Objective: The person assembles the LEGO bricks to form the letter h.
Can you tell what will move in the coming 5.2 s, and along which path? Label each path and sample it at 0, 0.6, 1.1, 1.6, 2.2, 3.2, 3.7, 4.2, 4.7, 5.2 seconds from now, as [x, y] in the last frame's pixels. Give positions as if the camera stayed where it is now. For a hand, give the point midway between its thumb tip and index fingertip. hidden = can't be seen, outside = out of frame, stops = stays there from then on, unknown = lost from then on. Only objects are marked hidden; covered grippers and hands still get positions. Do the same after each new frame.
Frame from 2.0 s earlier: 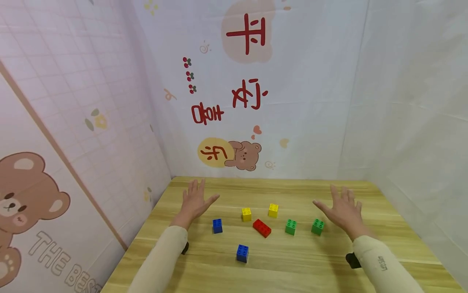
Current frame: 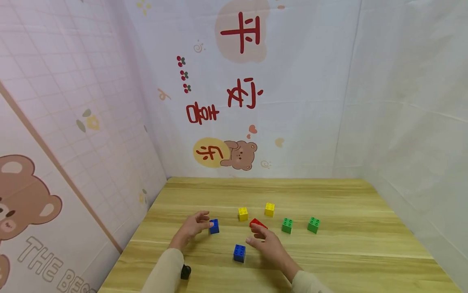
blue square LEGO brick: [214, 226] [214, 226] [214, 225] [214, 225] [215, 221] [235, 216] [243, 221] [246, 226] stops
blue square LEGO brick: [239, 253] [239, 253] [240, 251] [247, 243] [250, 236] [249, 235] [248, 236] stops
left hand: [210, 220] [211, 226] [211, 227] [211, 227] [213, 223] [233, 217] [242, 222] [246, 227] [247, 229] [248, 231]
right hand: [248, 234] [240, 252] [240, 253] [247, 245] [250, 237] stops

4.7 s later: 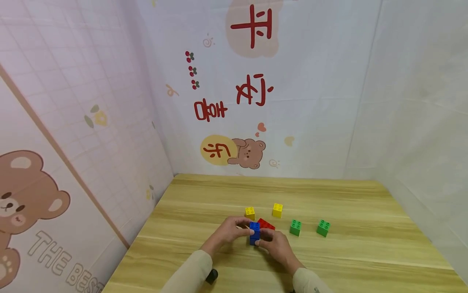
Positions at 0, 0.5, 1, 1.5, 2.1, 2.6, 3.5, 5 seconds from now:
left hand: [254, 230] [255, 232] [254, 232] [254, 231] [247, 217] [255, 202] [294, 196] [296, 225]
right hand: [256, 239] [257, 239] [256, 239] [258, 238] [262, 237] [278, 223] [323, 205] [328, 227]

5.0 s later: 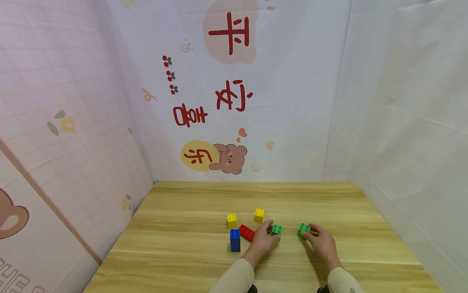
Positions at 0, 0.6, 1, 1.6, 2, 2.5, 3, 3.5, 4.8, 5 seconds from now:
green square LEGO brick: [276, 232] [281, 237] [282, 239] [284, 242] [283, 241] stops
green square LEGO brick: [303, 230] [299, 226] [287, 226] [283, 232] stops
left hand: [277, 230] [281, 238] [283, 241] [283, 242] [283, 241] [283, 240] [281, 236] [279, 224] [248, 198] [245, 198]
right hand: [308, 230] [303, 225] [290, 225] [284, 232] [284, 231] [286, 230] [288, 233] [292, 223] [276, 203] [273, 203]

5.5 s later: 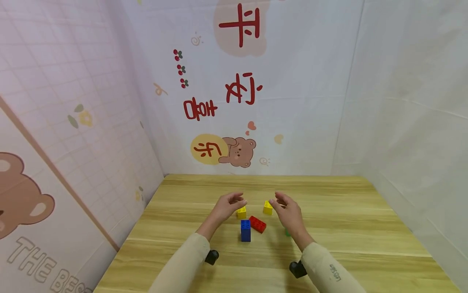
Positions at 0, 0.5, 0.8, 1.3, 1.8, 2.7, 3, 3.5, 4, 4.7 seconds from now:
blue square LEGO brick: [246, 227] [246, 227] [246, 227] [246, 227] [246, 225] [246, 227] [246, 228] [246, 227] [250, 226] [265, 223]
blue square LEGO brick: [246, 237] [246, 237] [246, 237] [246, 237] [246, 236] [246, 237] [246, 238] [246, 238] [250, 237] [264, 233]
long red LEGO brick: [257, 224] [257, 224] [257, 224] [257, 224] [257, 221] [258, 223] [259, 224] [253, 213] [260, 201] [287, 201]
left hand: [245, 199] [244, 212] [243, 219] [244, 224] [245, 227] [245, 229] [245, 230] [245, 230] [248, 228] [264, 225]
right hand: [273, 198] [264, 209] [261, 217] [261, 223] [262, 225] [262, 230] [262, 229] [257, 219] [266, 206] [292, 204]

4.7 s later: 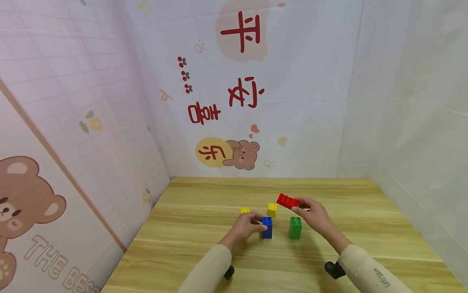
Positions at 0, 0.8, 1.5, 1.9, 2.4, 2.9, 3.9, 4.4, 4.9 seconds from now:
blue square LEGO brick: [268, 224] [281, 223] stops
blue square LEGO brick: [267, 234] [280, 233] stops
long red LEGO brick: [287, 202] [294, 209] [291, 213] [288, 215] stops
left hand: [267, 226] [281, 224] [283, 223] [281, 224] [280, 218] [281, 218] stops
right hand: [294, 206] [301, 212] [297, 215] [295, 216] [293, 217] [292, 218] [294, 218] [295, 224] [296, 226]

